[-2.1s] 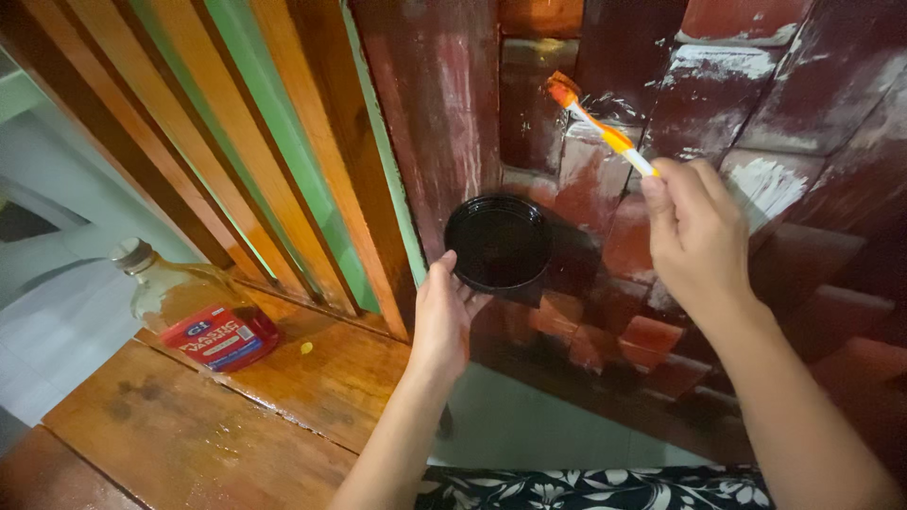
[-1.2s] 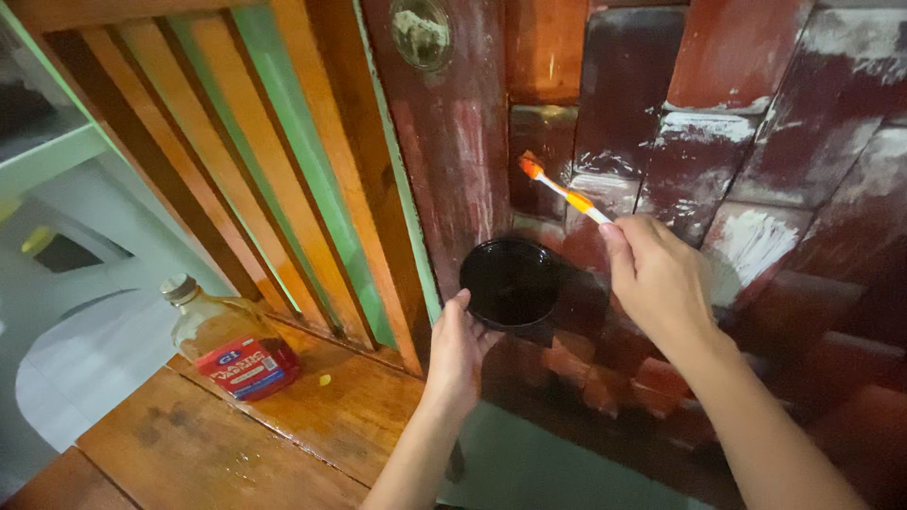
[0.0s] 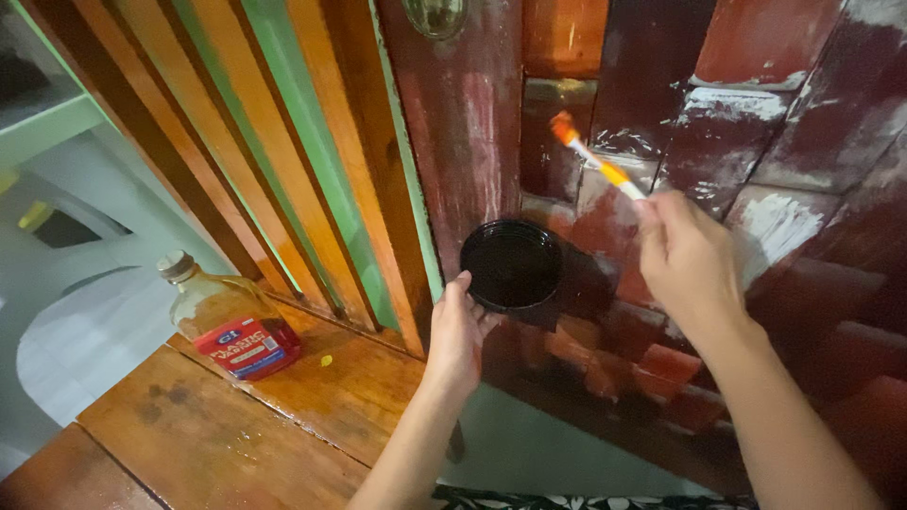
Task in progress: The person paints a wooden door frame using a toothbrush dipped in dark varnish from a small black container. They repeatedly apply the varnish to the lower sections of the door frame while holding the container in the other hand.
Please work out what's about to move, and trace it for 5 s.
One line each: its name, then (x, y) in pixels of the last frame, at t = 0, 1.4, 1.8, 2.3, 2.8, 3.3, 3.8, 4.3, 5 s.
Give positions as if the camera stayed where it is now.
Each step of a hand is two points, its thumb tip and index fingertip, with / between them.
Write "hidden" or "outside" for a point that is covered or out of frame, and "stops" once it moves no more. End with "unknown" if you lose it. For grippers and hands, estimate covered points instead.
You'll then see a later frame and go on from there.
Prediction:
orange and white toothbrush: (607, 167) (619, 178) (618, 177) (613, 157) (628, 174) (638, 182) (637, 197) (629, 208) (631, 198)
right hand: (642, 216)/(645, 220) (658, 212)/(667, 211) (659, 218)/(662, 216) (642, 201)/(653, 202) (670, 215)/(678, 220) (680, 224)/(683, 225) (681, 237)/(681, 239) (665, 244)/(677, 254) (665, 240)/(684, 245)

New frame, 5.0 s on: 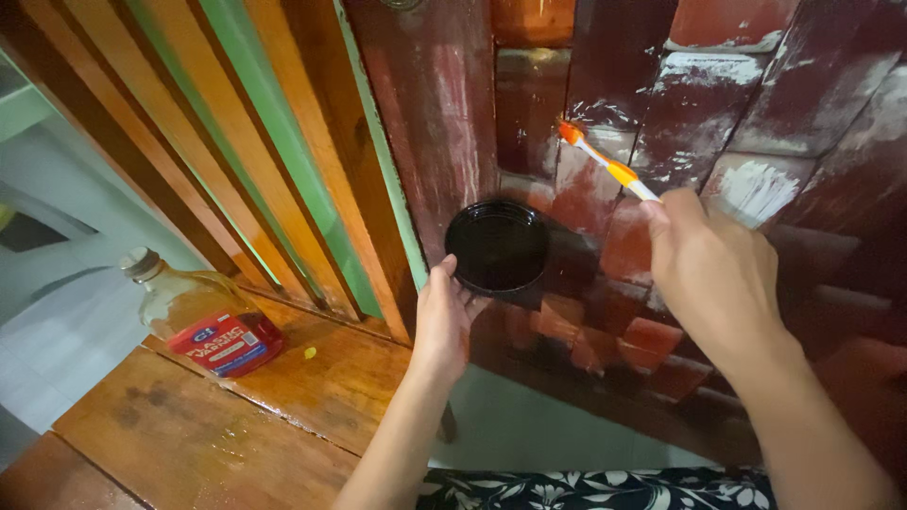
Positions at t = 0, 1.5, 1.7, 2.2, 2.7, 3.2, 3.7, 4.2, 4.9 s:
orange and white toothbrush: (615, 169) (577, 257) (612, 179) (597, 193) (599, 168) (595, 191) (606, 178) (612, 179) (594, 212)
small round black container: (496, 246) (513, 255) stops
right hand: (651, 211)/(670, 216) (624, 279)/(625, 293) (663, 221)/(659, 218) (644, 223)/(651, 217) (644, 198)/(650, 190) (641, 219)/(645, 209) (651, 211)/(654, 195) (656, 207)/(662, 201) (633, 234)/(633, 218)

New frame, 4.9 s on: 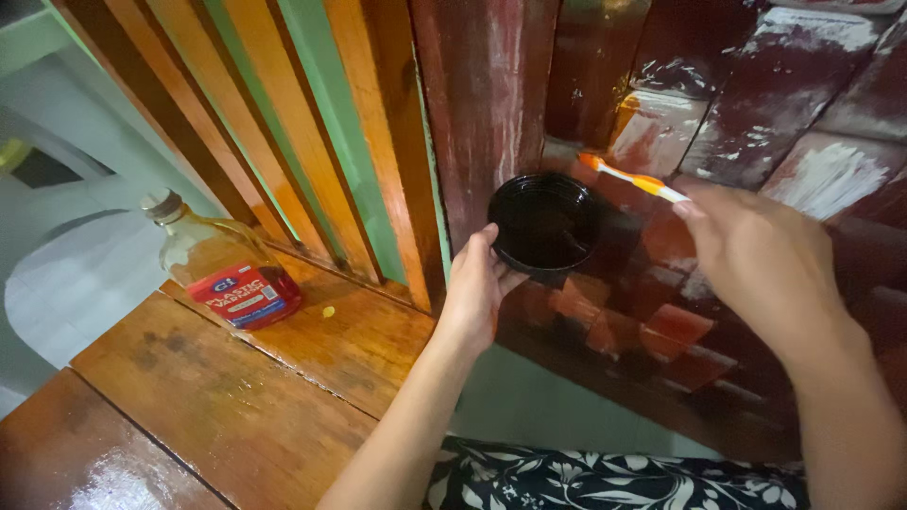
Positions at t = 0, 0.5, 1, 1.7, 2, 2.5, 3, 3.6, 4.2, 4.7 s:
orange and white toothbrush: (642, 181) (615, 175) (629, 169) (624, 156) (619, 174) (608, 175) (610, 168) (591, 166) (592, 167) (598, 176)
right hand: (684, 209)/(684, 191) (651, 204)/(661, 203) (671, 198)/(678, 193) (672, 191)/(668, 182) (661, 206)/(663, 196) (647, 204)/(649, 195) (654, 197)/(655, 190) (628, 195)/(631, 191) (626, 196)/(629, 195) (633, 205)/(645, 209)

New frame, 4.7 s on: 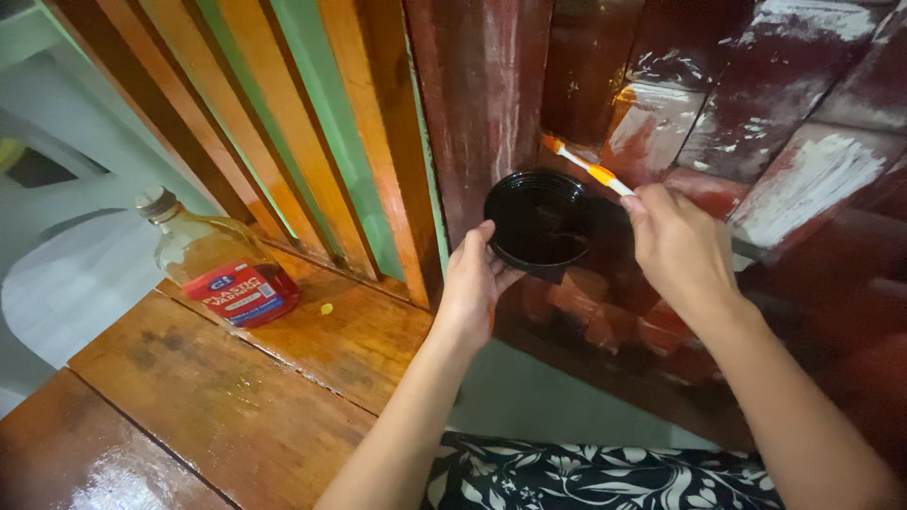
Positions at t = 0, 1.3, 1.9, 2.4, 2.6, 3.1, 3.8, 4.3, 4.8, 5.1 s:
orange and white toothbrush: (595, 171) (621, 178) (628, 121) (625, 143) (652, 122) (661, 108) (483, 85) (476, 108) (766, 234) (817, 297)
small round black container: (539, 220) (542, 221) (535, 226) (535, 224) (537, 225) (539, 224) (522, 220) (523, 246) (494, 246) (516, 286)
left hand: (481, 227)/(506, 220) (483, 230)/(502, 222) (481, 232)/(505, 230) (476, 231)/(500, 225) (477, 232)/(500, 225) (483, 229)/(508, 227) (473, 225)/(493, 217) (475, 236)/(493, 233) (420, 255)/(451, 240) (444, 298)/(467, 283)
right hand: (630, 201)/(642, 204) (660, 209)/(669, 209) (659, 167)/(665, 167) (668, 194)/(668, 188) (689, 171)/(694, 170) (702, 158)/(704, 150) (486, 145)/(503, 153) (427, 106)/(454, 149) (798, 293)/(756, 302) (847, 355)/(805, 360)

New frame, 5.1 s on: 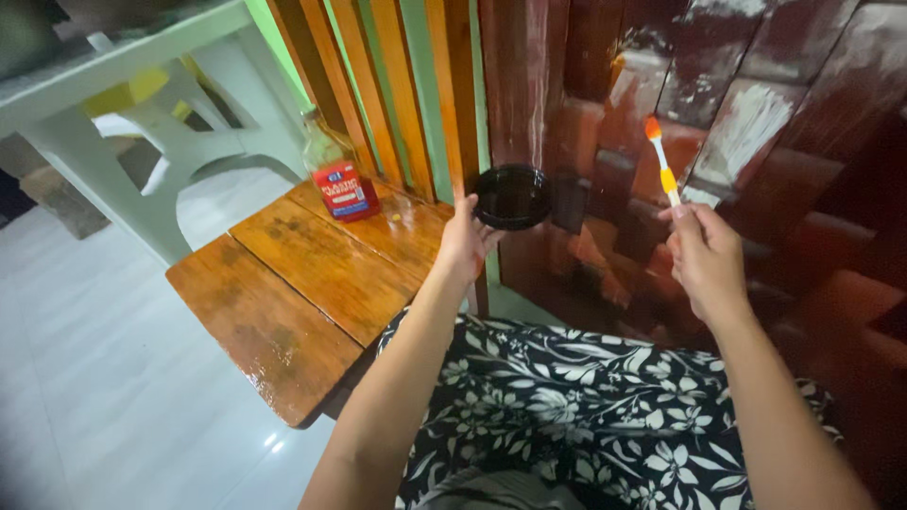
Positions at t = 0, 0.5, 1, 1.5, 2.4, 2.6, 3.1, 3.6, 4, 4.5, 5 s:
orange and white toothbrush: (666, 176) (678, 210) (668, 211) (614, 201) (592, 218) (589, 219) (631, 143) (617, 157) (630, 148) (636, 154) (652, 154)
small round black container: (510, 197) (527, 219) (555, 209) (555, 222) (561, 206) (561, 207) (550, 196) (546, 197) (554, 201) (564, 214) (568, 212)
left hand: (459, 193)/(478, 196) (486, 217)/(505, 216) (511, 206)/(524, 204) (517, 218)/(535, 220) (524, 203)/(538, 204) (525, 204)/(541, 205) (515, 196)/(532, 198) (511, 197)/(529, 198) (516, 199)/(536, 201) (526, 218)/(548, 218) (532, 216)/(549, 217)
right hand: (680, 211)/(662, 220) (689, 246)/(669, 253) (688, 247)/(671, 248) (642, 219)/(643, 218) (615, 221)/(627, 227) (610, 222)/(620, 228) (647, 164)/(656, 163) (636, 176)/(646, 176) (649, 169)/(656, 167) (656, 178)/(664, 178) (671, 177)/(678, 177)

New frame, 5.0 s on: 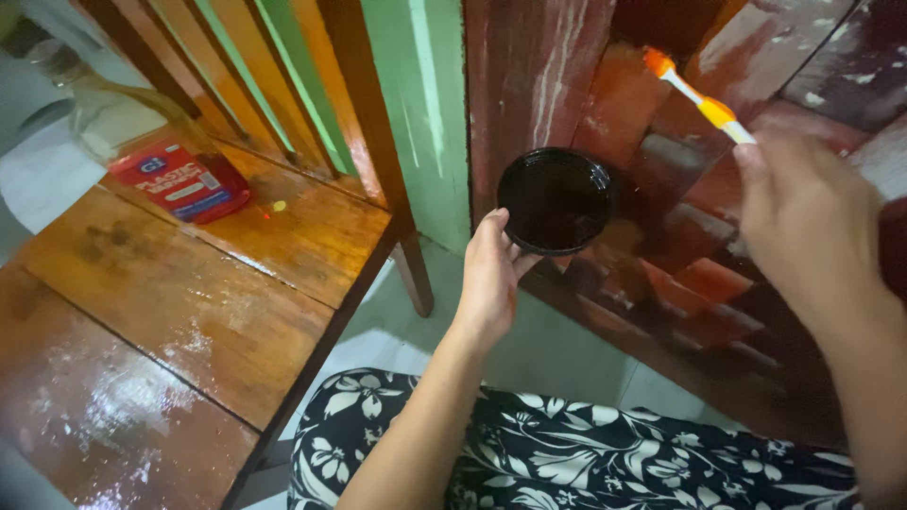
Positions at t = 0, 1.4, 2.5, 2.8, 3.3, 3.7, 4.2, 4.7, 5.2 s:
orange and white toothbrush: (710, 106) (639, 141) (636, 142) (711, 111) (695, 137) (708, 133) (647, 139) (636, 140) (629, 130)
small round black container: (554, 201) (547, 201) (545, 201) (554, 201) (560, 201) (566, 199) (542, 201) (524, 194) (526, 191)
left hand: (500, 213)/(525, 208) (494, 211)/(526, 211) (492, 213)/(519, 209) (501, 212)/(528, 209) (506, 215)/(530, 213) (513, 208)/(531, 212) (492, 214)/(516, 207) (465, 211)/(494, 202) (468, 210)/(497, 200)
right hand: (746, 152)/(756, 149) (675, 174)/(684, 171) (671, 174)/(682, 173) (737, 162)/(752, 169) (731, 185)/(744, 189) (739, 185)/(759, 194) (650, 188)/(663, 190) (624, 181)/(628, 185) (610, 167)/(607, 174)

